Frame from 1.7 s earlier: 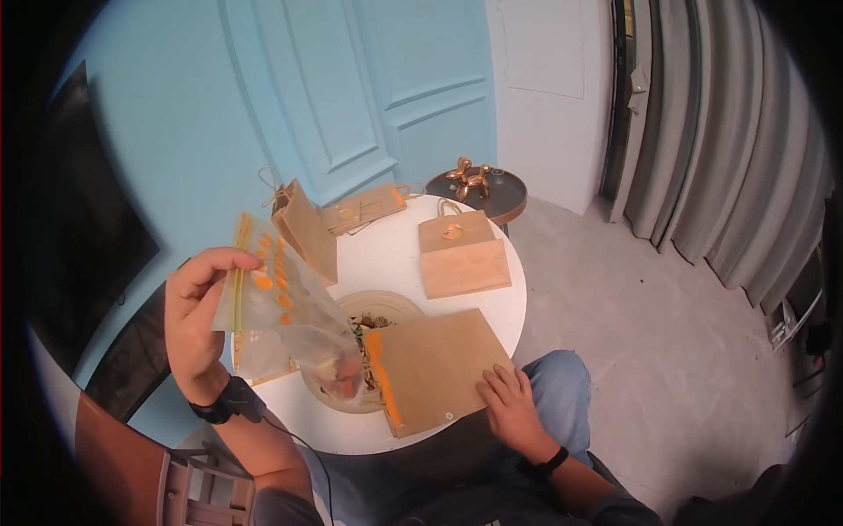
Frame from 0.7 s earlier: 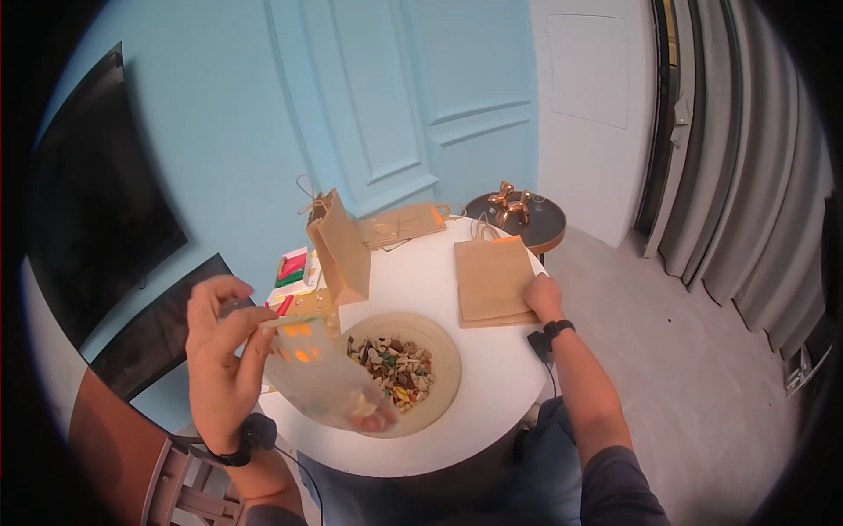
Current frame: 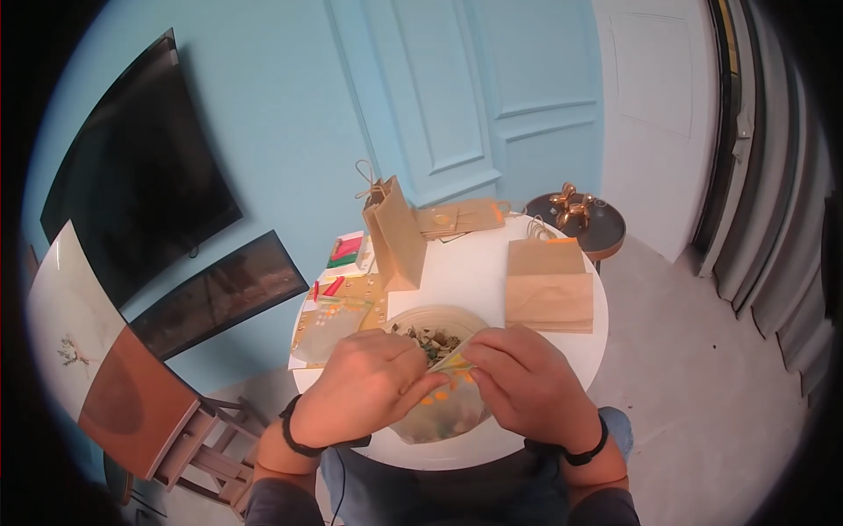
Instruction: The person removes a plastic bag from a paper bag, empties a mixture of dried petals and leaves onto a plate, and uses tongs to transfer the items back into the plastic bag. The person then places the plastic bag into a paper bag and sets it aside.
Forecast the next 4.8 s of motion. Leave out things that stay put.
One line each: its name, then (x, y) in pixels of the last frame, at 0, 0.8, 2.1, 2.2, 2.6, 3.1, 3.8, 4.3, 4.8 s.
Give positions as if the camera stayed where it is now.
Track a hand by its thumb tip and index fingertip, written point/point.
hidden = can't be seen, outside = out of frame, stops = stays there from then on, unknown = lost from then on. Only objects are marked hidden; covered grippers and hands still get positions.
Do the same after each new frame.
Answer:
clear zip bag with orange dots: (441, 398) (498, 471) (488, 290) (490, 298) (513, 291) (494, 306) (482, 318) (430, 333) (419, 327)
metal tongs: hidden (408, 380) (408, 380) (408, 380) (387, 358) (390, 348) (395, 372) (352, 345) (356, 346)
left hand: (445, 381)/(410, 378) (477, 442)/(476, 439) (461, 226)/(443, 234) (459, 237)/(440, 250) (399, 348)/(371, 348) (387, 369)/(372, 369) (383, 385)/(370, 381) (341, 371)/(332, 367) (347, 367)/(337, 369)
right hand: (480, 374)/(470, 361) (503, 431)/(494, 417) (565, 330)/(509, 280) (551, 312)/(516, 285) (561, 281)/(541, 275) (537, 279)/(523, 281) (521, 282)/(514, 281) (421, 287)/(445, 286) (404, 272)/(432, 271)

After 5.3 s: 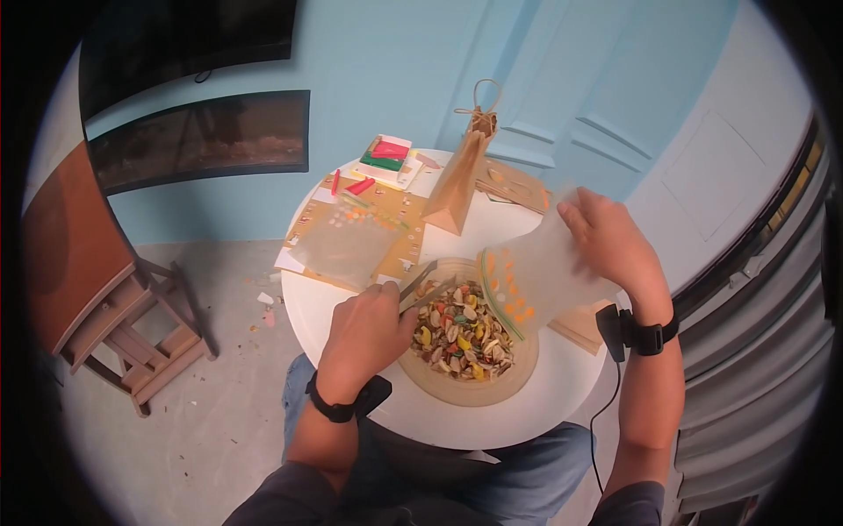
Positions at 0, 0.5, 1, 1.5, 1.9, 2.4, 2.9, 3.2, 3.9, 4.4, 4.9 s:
clear zip bag with orange dots: (543, 274) (562, 277) (538, 297) (521, 314) (503, 291) (500, 299) (484, 365) (424, 287) (351, 244) (360, 241) (360, 241)
metal tongs: (421, 287) (425, 308) hidden hidden hidden hidden hidden hidden hidden hidden hidden
left hand: (412, 310)/(390, 307) (433, 330)/(409, 317) (474, 300)/(472, 280) (447, 293)/(447, 291) (420, 270)/(422, 270) (431, 280)/(424, 277) (442, 336)/(436, 320) (253, 239)/(319, 231) (246, 251)/(270, 238) (269, 247)/(284, 236) (289, 247)/(306, 236)
right hand: (561, 202)/(577, 228) (613, 207)/(609, 234) (603, 264)/(584, 259) (596, 277)/(585, 275) (545, 334)/(541, 323) (546, 360)/(545, 324) (541, 350)/(540, 334) (510, 276)/(508, 261) (387, 262)/(389, 257) (453, 182)/(463, 195) (469, 160)/(500, 150)

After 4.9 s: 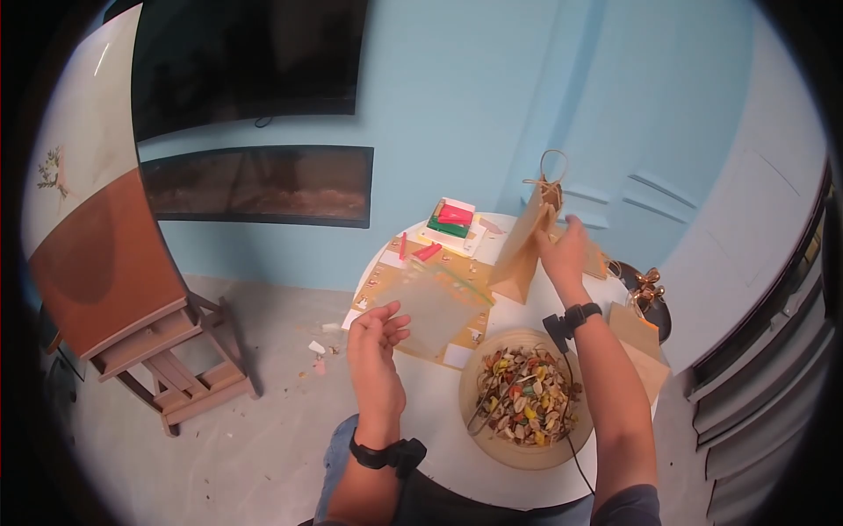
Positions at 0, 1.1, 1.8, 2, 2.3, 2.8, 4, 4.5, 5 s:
brown paper bag with twine handles: (527, 243) (695, 461) (673, 458) (671, 458) (680, 451) (657, 438) (709, 337) (632, 350) (638, 355)
clear zip bag with white label: hidden hidden hidden hidden (740, 428) (759, 371) (632, 469) (593, 502) (596, 518)
left hand: (370, 319)/(387, 308) (738, 470)/(759, 413) (653, 437)/(649, 441) (661, 436)/(656, 435) (751, 406)/(748, 395) (803, 290)/(806, 273) (616, 450)/(646, 422) (552, 499)/(586, 487) (573, 510)/(587, 502)
right hand: (538, 232)/(565, 221) (711, 426)/(715, 435) (650, 484)/(655, 485) (648, 485)/(653, 483) (660, 480)/(672, 470) (603, 485)/(643, 469) (723, 391)/(732, 378) (613, 338)/(610, 340) (618, 336)/(621, 338)

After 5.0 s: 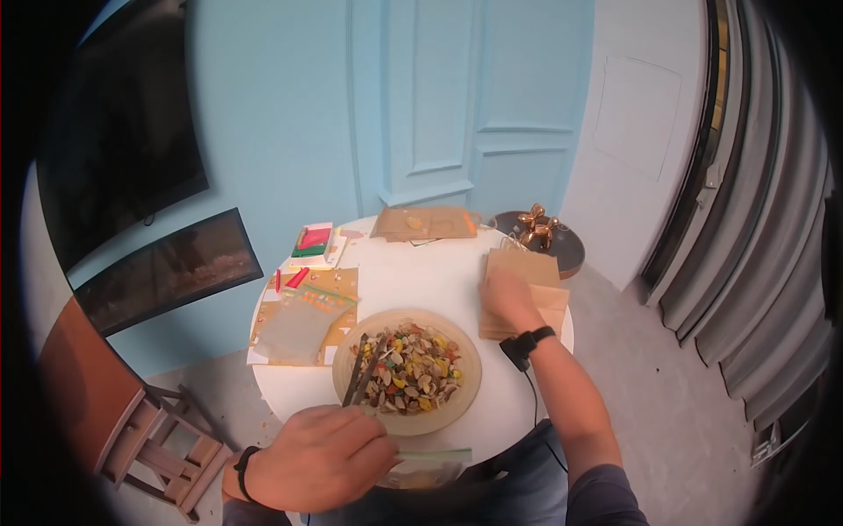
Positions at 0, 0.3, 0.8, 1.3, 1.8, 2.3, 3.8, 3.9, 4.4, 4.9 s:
clear zip bag with white label: (419, 469) (461, 453) (506, 436) (475, 437) (445, 439) (460, 453) (477, 314) (508, 302) (511, 297) (506, 305)
metal tongs: (361, 372) (361, 372) (361, 372) (361, 372) (361, 372) (361, 372) (361, 372) (361, 372) (360, 361) (411, 379)
left hand: (390, 462)/(387, 451) (445, 450)/(421, 443) (511, 417)/(475, 421) (475, 426)/(449, 438) (439, 424)/(425, 433) (436, 440)/(432, 435) (363, 328)/(354, 322) (376, 359)/(352, 346) (368, 381)/(347, 372) (396, 401)/(385, 384)
right hand: (483, 283)/(492, 284) (533, 300)/(536, 292) (531, 412)/(526, 392) (498, 417)/(488, 409) (482, 440)/(474, 436) (519, 442)/(500, 444) (540, 310)/(510, 301) (567, 303)/(540, 290) (567, 293)/(540, 283) (560, 295)/(536, 285)

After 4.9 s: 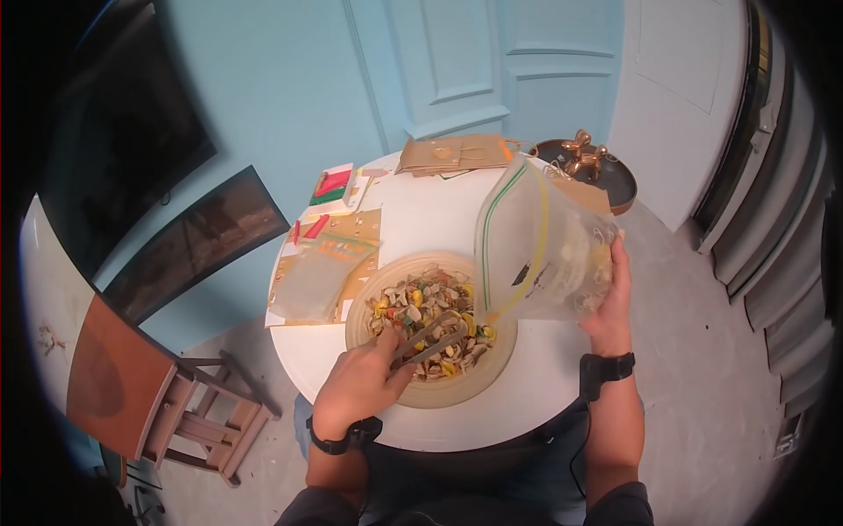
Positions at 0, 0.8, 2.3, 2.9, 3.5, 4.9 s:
clear zip bag with white label: (547, 247) (545, 252) (419, 274) (409, 237) (446, 234) (454, 281)
metal tongs: (428, 342) (404, 330) (349, 337) (355, 334) (350, 315) (341, 279)
left hand: (410, 368)/(398, 349) (398, 354)/(381, 337) (342, 361)/(327, 359) (346, 353)/(333, 353) (346, 339)/(331, 340) (381, 315)/(364, 291)
right hand: (614, 238)/(583, 223) (615, 244)/(586, 229) (392, 232)/(445, 213) (364, 175)/(431, 156) (431, 148)/(468, 172) (514, 306)/(503, 267)

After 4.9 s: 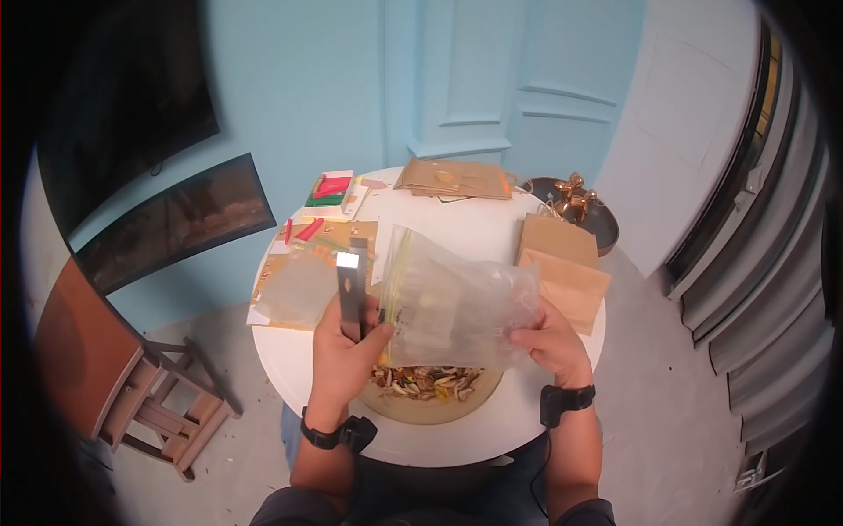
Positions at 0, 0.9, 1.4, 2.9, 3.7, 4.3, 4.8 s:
clear zip bag with white label: (461, 305) (449, 293) (445, 296) (471, 319) (485, 336) (489, 356) (500, 345)
metal tongs: (352, 289) (324, 293) (308, 293) (341, 311) (372, 326) (381, 326) (438, 354)
left hand: (389, 330)/(374, 304) (371, 322)/(353, 300) (362, 322)/(338, 299) (392, 341)/(366, 304) (405, 362)/(388, 320) (412, 358)/(399, 350) (445, 382)/(431, 369)
right hand: (513, 334)/(503, 297) (515, 350)/(503, 317) (518, 357)/(507, 340) (539, 326)/(535, 325) (562, 306)/(552, 311) (558, 305)/(551, 311) (491, 383)/(479, 355)

